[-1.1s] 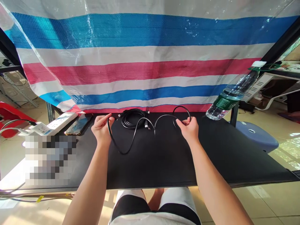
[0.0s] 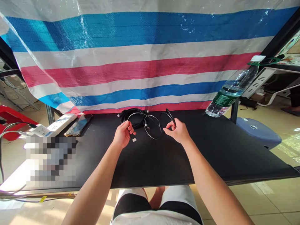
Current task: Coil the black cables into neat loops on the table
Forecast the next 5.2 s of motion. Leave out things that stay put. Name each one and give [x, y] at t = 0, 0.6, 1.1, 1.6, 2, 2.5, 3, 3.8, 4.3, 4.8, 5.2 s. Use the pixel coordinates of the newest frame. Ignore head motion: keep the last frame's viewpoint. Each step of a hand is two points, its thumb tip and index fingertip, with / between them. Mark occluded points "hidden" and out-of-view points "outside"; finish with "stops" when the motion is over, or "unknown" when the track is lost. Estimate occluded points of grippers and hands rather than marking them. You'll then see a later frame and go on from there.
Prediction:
black USB cable: [150, 124] [168, 125] [161, 128] [154, 133] [150, 134] [141, 128] [130, 117] [131, 117] [160, 123] [168, 122] [169, 124]
bundle of coiled black cables: [133, 117] [133, 117] [133, 117] [133, 117] [133, 117] [133, 117] [133, 117] [130, 119] [159, 125] [169, 124] [169, 124]
left hand: [131, 119]/[130, 126] [145, 130]/[141, 134] [149, 134]/[144, 132] [147, 129]/[144, 133] [147, 136]/[138, 139] [134, 123]/[127, 127] [121, 123]/[113, 116] [125, 125]/[122, 122] [120, 126]/[121, 124] [122, 127]/[125, 128] [123, 124]/[124, 129]
right hand: [163, 129]/[170, 129] [187, 112]/[188, 124] [166, 131]/[173, 133] [160, 132]/[168, 137] [155, 134]/[162, 137] [150, 130]/[153, 134] [139, 113]/[142, 116] [131, 131]/[136, 126] [161, 135]/[164, 133] [180, 122]/[178, 112] [192, 120]/[188, 120]

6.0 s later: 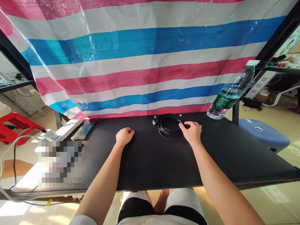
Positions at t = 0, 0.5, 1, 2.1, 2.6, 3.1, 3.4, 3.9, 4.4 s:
black USB cable: [170, 126] [171, 126] [166, 124] [148, 119] [147, 127] [151, 126] [159, 129] [162, 130] [159, 135]
left hand: [132, 132]/[132, 135] [132, 130]/[132, 133] [148, 126]/[145, 133] [100, 127]/[100, 129] [118, 121]/[117, 127] [130, 126]/[129, 127] [140, 129]/[137, 133] [146, 130]/[141, 138] [150, 130]/[145, 133]
right hand: [180, 123]/[181, 124] [180, 121]/[181, 123] [187, 118]/[182, 123] [206, 123]/[214, 128] [175, 128]/[185, 130] [169, 124]/[177, 132] [177, 120]/[181, 131] [171, 122]/[175, 130] [163, 132]/[173, 136]

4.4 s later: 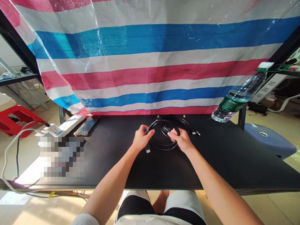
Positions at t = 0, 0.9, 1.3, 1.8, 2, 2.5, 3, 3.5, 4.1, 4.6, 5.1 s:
black USB cable: [163, 134] [156, 135] [155, 136] [149, 132] [145, 130] [136, 122] [136, 123] [138, 123] stops
left hand: [153, 130]/[149, 132] [153, 129]/[148, 132] [156, 145]/[154, 131] [158, 149]/[153, 140] [154, 142]/[149, 138] [139, 131]/[141, 127] [142, 131]/[131, 125] [140, 132]/[133, 125] [143, 133]/[138, 125] [159, 138]/[154, 127] [148, 125]/[147, 130]
right hand: [168, 132]/[177, 137] [162, 132]/[166, 138] [162, 133]/[161, 129] [158, 135]/[157, 130] [160, 134]/[158, 131] [177, 126]/[175, 129] [187, 127]/[188, 125] [182, 128]/[185, 130] [184, 127]/[187, 130] [187, 122]/[187, 122] [191, 121]/[189, 120]

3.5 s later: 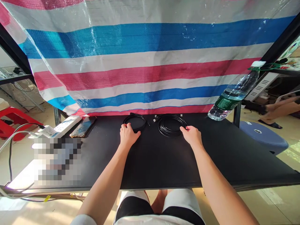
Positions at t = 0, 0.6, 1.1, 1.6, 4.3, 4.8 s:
black USB cable: [172, 124] [173, 125] [171, 123] [169, 123] [155, 119] [153, 123]
left hand: [138, 132]/[131, 125] [141, 133]/[135, 125] [156, 137]/[152, 127] [145, 125]/[144, 130] [96, 120]/[98, 127] [127, 121]/[129, 125]
right hand: [179, 127]/[182, 129] [181, 126]/[184, 129] [184, 121]/[184, 121] [188, 120]/[186, 120] [230, 117]/[222, 125] [171, 122]/[175, 129]

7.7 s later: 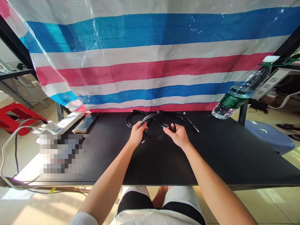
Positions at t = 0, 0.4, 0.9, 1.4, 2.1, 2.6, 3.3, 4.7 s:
black USB cable: [157, 126] [155, 130] [140, 119] [138, 120] [136, 118] [137, 119] stops
black USB cable: hidden hidden hidden hidden hidden [174, 121] [174, 119] [152, 115]
left hand: [149, 122]/[147, 129] [153, 129]/[144, 134] [136, 120]/[130, 117] [141, 128]/[136, 124] [138, 127]/[140, 125] [141, 128]/[143, 124] [139, 126]/[133, 121] [114, 114]/[121, 124]
right hand: [162, 128]/[168, 133] [160, 129]/[167, 136] [149, 116]/[150, 121] [145, 116]/[147, 115] [144, 125]/[144, 123] [186, 118]/[182, 119] [182, 117]/[183, 121] [183, 126]/[184, 121]

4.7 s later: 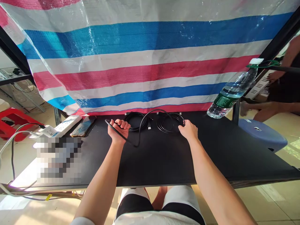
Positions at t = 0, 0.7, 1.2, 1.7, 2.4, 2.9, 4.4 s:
black USB cable: [149, 116] [154, 116] [153, 122] [153, 121] [147, 118] [152, 120] [162, 127]
left hand: [111, 116]/[118, 127] [109, 114]/[118, 125] [107, 115]/[112, 121] [100, 124]/[101, 128] [118, 117]/[119, 123] [127, 119]/[129, 126] [144, 126]/[139, 129]
right hand: [180, 127]/[180, 122] [187, 126]/[186, 123] [206, 116]/[206, 123] [220, 121]/[214, 126] [165, 127]/[169, 128] [167, 122]/[175, 128] [167, 125]/[171, 125]

